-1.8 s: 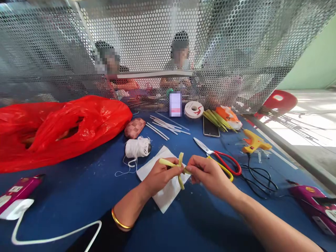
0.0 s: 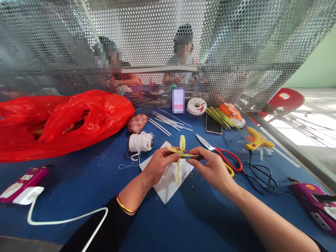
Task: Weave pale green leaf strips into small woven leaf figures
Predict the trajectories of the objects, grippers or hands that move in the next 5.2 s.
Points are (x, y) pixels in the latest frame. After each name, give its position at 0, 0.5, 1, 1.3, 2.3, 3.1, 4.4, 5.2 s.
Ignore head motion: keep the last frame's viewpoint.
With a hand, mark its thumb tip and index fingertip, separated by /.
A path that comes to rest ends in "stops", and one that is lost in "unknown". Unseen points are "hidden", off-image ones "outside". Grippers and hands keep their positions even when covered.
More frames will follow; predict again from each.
woven green leaf figure: (181, 154) (181, 156) (181, 159) (183, 156) (185, 165) (187, 167) (185, 158) (182, 160)
left hand: (182, 155)/(183, 152) (188, 161)/(186, 156) (187, 158)/(185, 158) (185, 154)/(187, 154) (189, 157)/(193, 166) (190, 161)/(193, 171) (193, 172)/(194, 168) (184, 159)/(187, 157)
right hand: (188, 158)/(188, 159) (190, 156)/(189, 161) (190, 154)/(192, 162) (190, 156)/(186, 152) (191, 150)/(187, 157) (190, 154)/(191, 160) (187, 170)/(181, 175) (191, 157)/(192, 165)

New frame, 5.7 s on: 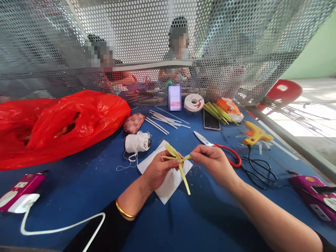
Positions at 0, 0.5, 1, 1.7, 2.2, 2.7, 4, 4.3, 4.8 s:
woven green leaf figure: (180, 160) (185, 169) (188, 160) (183, 164) (238, 113) (186, 140) (179, 150) (178, 145) (178, 145)
pale leaf strip: hidden hidden hidden hidden hidden hidden hidden (56, 144) (177, 159)
left hand: (183, 161)/(183, 159) (191, 166)/(191, 169) (187, 158)/(188, 163) (178, 152)/(180, 157) (160, 146)/(162, 148) unknown
right hand: (191, 152)/(192, 161) (187, 155)/(188, 160) (193, 144)/(189, 149) (183, 160)/(188, 165) (233, 111)/(224, 121) (188, 133)/(187, 140) (182, 143)/(186, 141) (181, 141)/(184, 133) (175, 159)/(177, 160)

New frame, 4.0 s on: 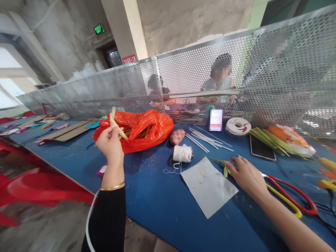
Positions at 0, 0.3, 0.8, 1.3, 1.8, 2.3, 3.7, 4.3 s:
woven green leaf figure: (224, 166) (229, 159) stops
pale leaf strip: hidden (159, 139) (226, 171) (224, 181) (218, 172) (209, 173) (223, 180) (221, 175)
right hand: (225, 161)/(229, 161) (228, 158)/(230, 152) (225, 170)/(225, 173) (223, 171)/(225, 175) (236, 161)/(236, 170) (247, 178)/(251, 182) (224, 173)/(225, 180) (222, 173)/(223, 178)

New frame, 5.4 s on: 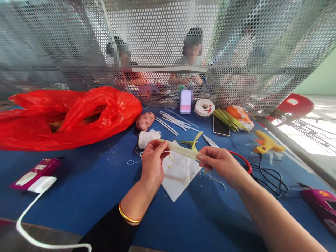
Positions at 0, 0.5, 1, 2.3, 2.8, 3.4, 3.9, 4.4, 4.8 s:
pale leaf strip: (183, 151) (192, 142) (194, 160) (192, 160) (184, 166) (188, 158) (192, 161) (193, 163) (190, 162)
scissors with red and yellow handles: (222, 150) (222, 150) (222, 150) (222, 150) (225, 153) (233, 169) (219, 184) (218, 186) (229, 166)
left hand: (168, 141)/(162, 143) (168, 141)/(165, 144) (200, 164)/(199, 161) (198, 161)/(195, 167) (194, 159)/(192, 163) (195, 158)/(192, 159) (196, 162)/(195, 165) (196, 165)/(197, 166) (195, 161)/(194, 160)
right hand: (195, 155)/(200, 163) (215, 138)/(216, 142) (198, 158)/(196, 160) (195, 155)/(193, 158) (233, 164)/(229, 154) (231, 179)/(227, 160) (215, 199)/(208, 172) (211, 194)/(204, 174) (223, 173)/(223, 160)

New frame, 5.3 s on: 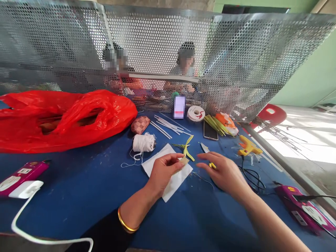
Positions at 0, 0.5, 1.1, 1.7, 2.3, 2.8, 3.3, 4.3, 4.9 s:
pale leaf strip: (183, 162) (192, 157) (214, 135) (172, 151) (171, 148) (175, 144) (182, 146) (176, 145) (184, 142)
left hand: (187, 162)/(183, 156) (188, 165)/(182, 168) (179, 154)/(177, 164) (181, 157)/(181, 163) (182, 160)/(180, 161) (184, 160)/(182, 159) (187, 164)/(184, 162) (180, 161)/(179, 161) (185, 163)/(183, 161)
right hand: (199, 163)/(198, 161) (203, 143)/(203, 148) (226, 135)/(223, 137) (183, 166)/(178, 167) (182, 163)/(183, 166) (183, 162)/(184, 165) (183, 163)/(189, 162) (185, 161)/(180, 165) (185, 160)/(186, 166)

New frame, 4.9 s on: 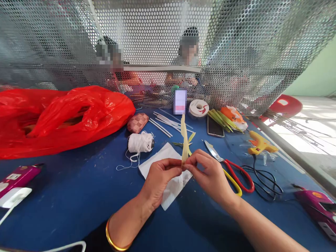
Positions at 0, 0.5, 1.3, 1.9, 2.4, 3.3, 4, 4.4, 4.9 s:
pale leaf strip: (185, 142) (183, 142) (177, 144) (177, 144) (180, 141) (177, 147) (178, 144) (177, 147) (181, 143)
left hand: (186, 167)/(184, 164) (187, 165)/(185, 164) (184, 165)/(184, 164) (182, 165)/(182, 165) (187, 164)/(185, 165) (183, 165)/(181, 165) (186, 163)/(183, 163) (182, 163)/(180, 167) (183, 162)/(182, 165)
right hand: (187, 163)/(188, 170) (182, 166)/(187, 164) (183, 167)/(187, 163) (188, 163)/(185, 167) (187, 161)/(187, 165) (188, 163)/(184, 168) (185, 162)/(185, 165) (186, 163)/(182, 167) (186, 163)/(186, 168)

